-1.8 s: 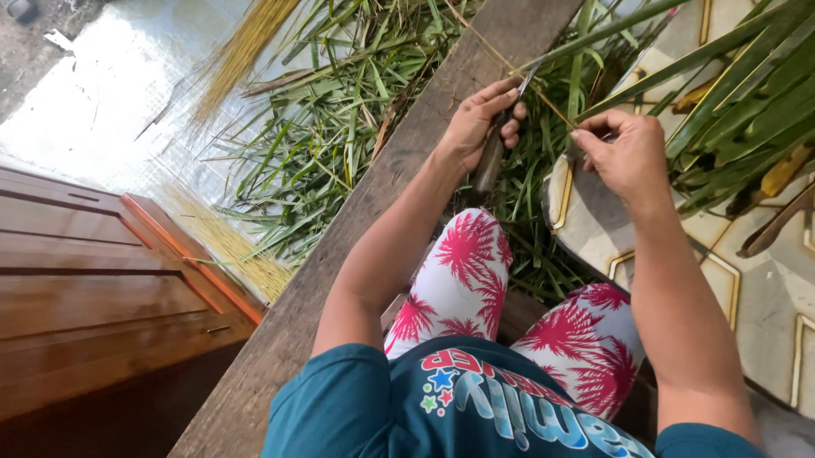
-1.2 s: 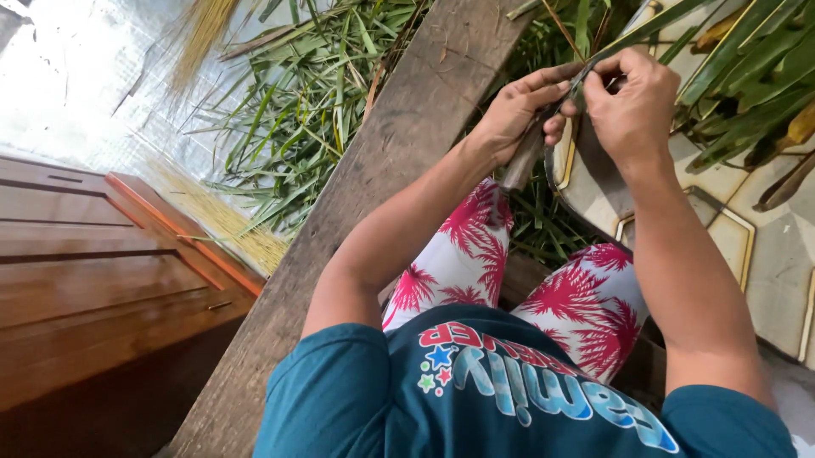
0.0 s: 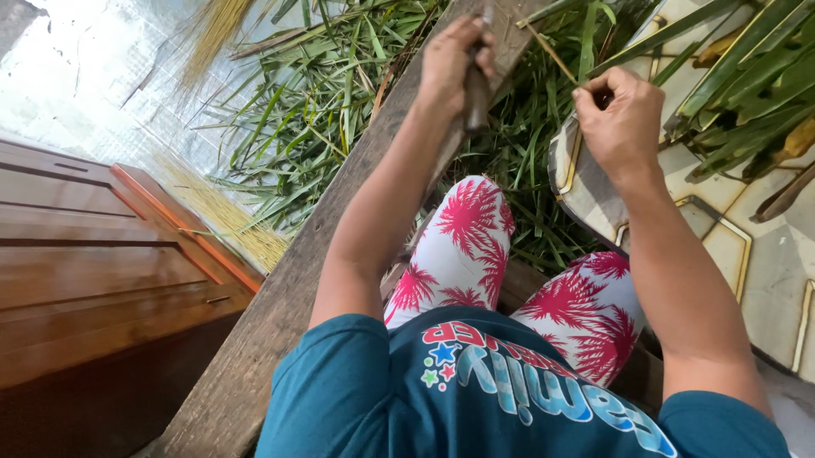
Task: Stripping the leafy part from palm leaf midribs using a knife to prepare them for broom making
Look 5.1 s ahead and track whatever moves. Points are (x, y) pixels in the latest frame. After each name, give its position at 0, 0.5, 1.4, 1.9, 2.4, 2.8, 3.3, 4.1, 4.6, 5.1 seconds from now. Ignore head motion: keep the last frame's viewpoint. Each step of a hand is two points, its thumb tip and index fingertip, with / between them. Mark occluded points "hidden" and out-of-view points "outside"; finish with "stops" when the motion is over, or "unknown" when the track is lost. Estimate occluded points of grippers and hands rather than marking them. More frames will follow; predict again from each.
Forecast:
wooden-handled knife: (478, 76) (528, 129) (539, 127) (529, 119) (523, 113) (519, 120) (511, 116) (518, 120) (488, 90) (513, 116)
thin palm leaf midrib: (550, 53) (566, 40) (558, 34) (547, 30) (537, 28) (534, 31) (526, 35) (528, 26) (522, 34) (533, 24)
left hand: (482, 25)/(486, 21) (566, 88)/(579, 74) (573, 86)/(587, 71) (561, 80)/(575, 65) (545, 70)/(561, 64) (549, 83)/(560, 67) (533, 77)/(547, 66) (548, 89)/(563, 71) (501, 51)/(511, 33) (544, 80)/(558, 68)
right hand: (579, 88)/(580, 98) (586, 83)/(589, 87) (603, 72)/(605, 82) (594, 76)/(596, 85) (587, 80)/(591, 89) (586, 77)/(592, 86) (579, 83)/(583, 93) (580, 85)/(584, 87) (571, 91)/(575, 97) (579, 86)/(583, 88)

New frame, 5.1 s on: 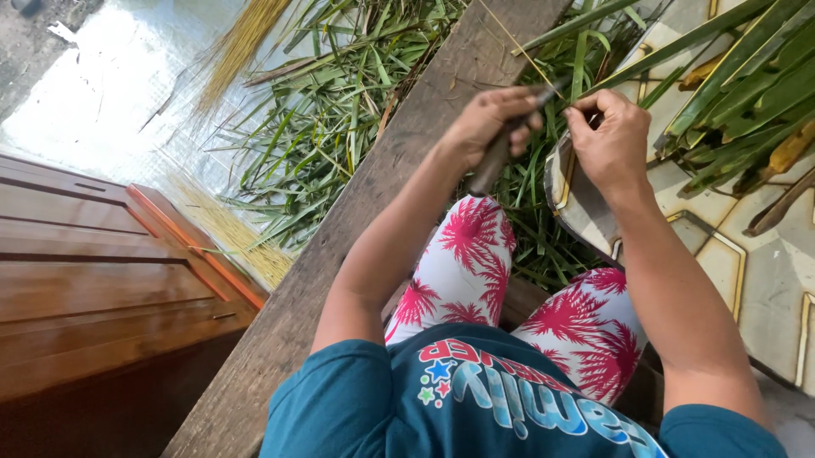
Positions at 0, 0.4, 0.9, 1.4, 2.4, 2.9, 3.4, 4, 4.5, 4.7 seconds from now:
wooden-handled knife: (507, 136) (492, 122) (506, 133) (494, 124) (510, 135) (479, 115) (519, 146) (508, 131) (454, 99) (470, 123)
thin palm leaf midrib: (523, 53) (514, 56) (518, 54) (523, 54) (519, 52) (504, 54) (523, 49) (513, 52) (504, 59) (512, 47)
left hand: (534, 103)/(548, 93) (505, 81)/(514, 66) (531, 98)/(542, 93) (509, 82)/(524, 66) (534, 103)/(541, 93) (490, 74)/(501, 62) (547, 115)/(557, 101) (525, 95)/(533, 82) (455, 54)/(460, 41) (498, 74)/(502, 61)
right hand: (568, 109)/(572, 111) (562, 114)/(562, 114) (559, 111)/(561, 112) (558, 116)/(562, 115) (564, 115)/(566, 110) (555, 119)/(555, 124) (571, 109)/(578, 103) (565, 112)/(569, 110) (565, 109)/(570, 114) (568, 108)/(575, 109)

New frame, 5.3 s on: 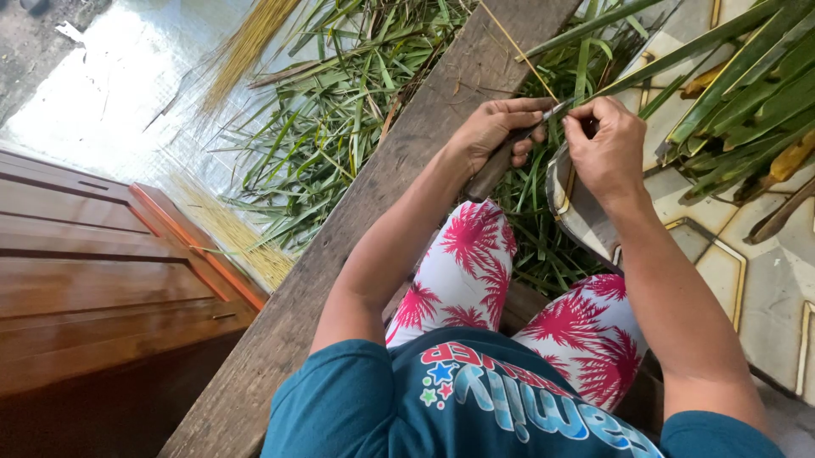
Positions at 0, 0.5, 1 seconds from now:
wooden-handled knife: (513, 144) (473, 126) (512, 139)
left hand: (541, 114)/(553, 102) (493, 83)/(499, 78) (532, 107)/(547, 100)

